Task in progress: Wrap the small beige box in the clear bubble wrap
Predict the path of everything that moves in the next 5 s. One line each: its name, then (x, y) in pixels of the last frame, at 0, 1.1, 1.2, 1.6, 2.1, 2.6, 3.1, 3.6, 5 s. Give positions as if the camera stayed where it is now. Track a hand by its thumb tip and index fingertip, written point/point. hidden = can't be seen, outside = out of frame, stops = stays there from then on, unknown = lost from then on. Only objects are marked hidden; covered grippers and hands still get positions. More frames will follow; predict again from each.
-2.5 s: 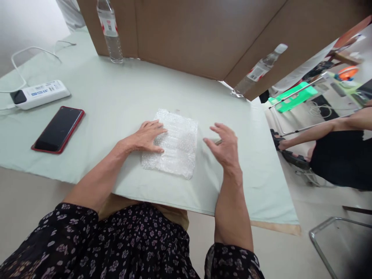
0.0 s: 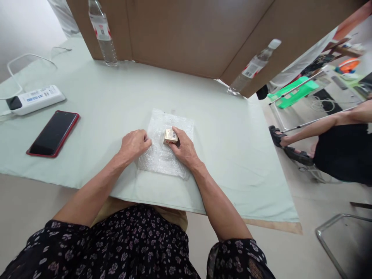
clear bubble wrap sheet: (166, 146) (171, 145) (173, 146) (166, 145) (167, 145) (171, 133) (173, 131) (171, 132) (169, 132)
left hand: (148, 141)/(144, 144) (167, 133)/(164, 136) (168, 133)/(161, 134) (147, 133)/(148, 127) (152, 166)/(152, 162) (162, 137)/(162, 141) (168, 135)/(166, 137) (168, 138)/(166, 139) (154, 139)/(151, 137)
right hand: (171, 143)/(169, 127) (171, 145)/(172, 125) (170, 144)/(171, 126) (170, 144)/(171, 131) (167, 148)/(168, 135) (175, 148)/(176, 139) (178, 140)/(181, 145) (177, 140)/(174, 139) (171, 145)/(163, 141)

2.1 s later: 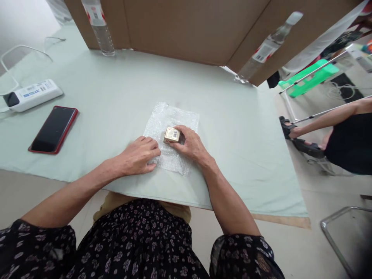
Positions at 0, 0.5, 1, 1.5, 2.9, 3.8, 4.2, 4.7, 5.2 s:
clear bubble wrap sheet: (169, 139) (174, 126) (175, 125) (173, 126) (171, 126) (180, 131) (180, 128) stops
left hand: (154, 161)/(154, 158) (164, 132)/(163, 135) (170, 129)/(168, 131) (170, 132)/(168, 134) (156, 134)/(152, 131) (166, 136)/(170, 133) (167, 136)/(171, 134) (167, 138)/(174, 133) (168, 139)/(174, 135)
right hand: (169, 142)/(170, 129) (177, 142)/(179, 133) (180, 134)/(184, 139) (179, 135)/(176, 133) (173, 140)/(165, 135) (199, 137)/(202, 133) (184, 138)/(196, 128) (182, 136)/(195, 123) (177, 132)/(191, 118)

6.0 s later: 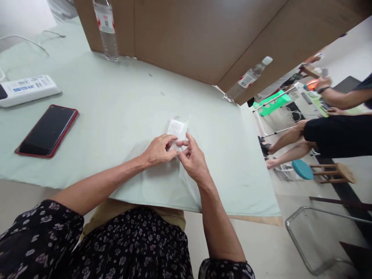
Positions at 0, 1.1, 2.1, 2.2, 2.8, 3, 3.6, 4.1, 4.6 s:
clear bubble wrap sheet: (178, 136) (180, 137) (179, 135) (178, 135) (179, 136) (179, 137) (180, 138) (179, 142) (176, 148)
left hand: (174, 151)/(179, 142) (176, 146)/(177, 145) (180, 146)/(176, 146) (180, 145)/(176, 146) (176, 144)/(175, 145) (176, 145)/(175, 145) (175, 145)/(178, 145) (175, 143)/(176, 131) (178, 145)/(174, 142)
right hand: (178, 152)/(183, 131) (179, 151)/(187, 137) (181, 149)/(178, 139) (180, 150)/(177, 138) (183, 154)/(180, 144) (190, 141)/(192, 135) (178, 135)/(179, 137) (180, 141)/(176, 142) (175, 153)/(175, 141)

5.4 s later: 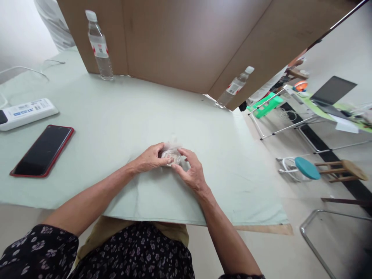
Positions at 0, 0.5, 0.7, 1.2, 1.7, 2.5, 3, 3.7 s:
clear bubble wrap sheet: (172, 156) (170, 157) (170, 157) (170, 158) (170, 161) (168, 159) (165, 158) (163, 159)
left hand: (173, 160)/(170, 155) (172, 160)/(174, 154) (172, 159)/(174, 151) (173, 162)/(174, 157) (173, 164)/(175, 158) (170, 161)/(168, 157) (167, 151)/(167, 153) (162, 152)/(163, 154)
right hand: (174, 164)/(177, 151) (174, 161)/(174, 152) (170, 171)/(179, 145) (172, 162)/(176, 147) (171, 164)/(175, 150) (170, 145)/(171, 149) (170, 150)/(166, 150) (166, 159)/(164, 160)

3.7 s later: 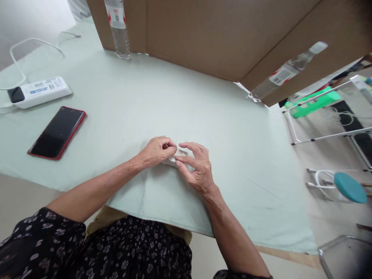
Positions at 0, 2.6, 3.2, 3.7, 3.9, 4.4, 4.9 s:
right hand: (179, 159)/(176, 160) (201, 161)/(200, 152) (185, 146)/(182, 148) (175, 166)/(177, 156) (177, 163)/(178, 158) (176, 164)/(179, 159) (177, 168)/(180, 157)

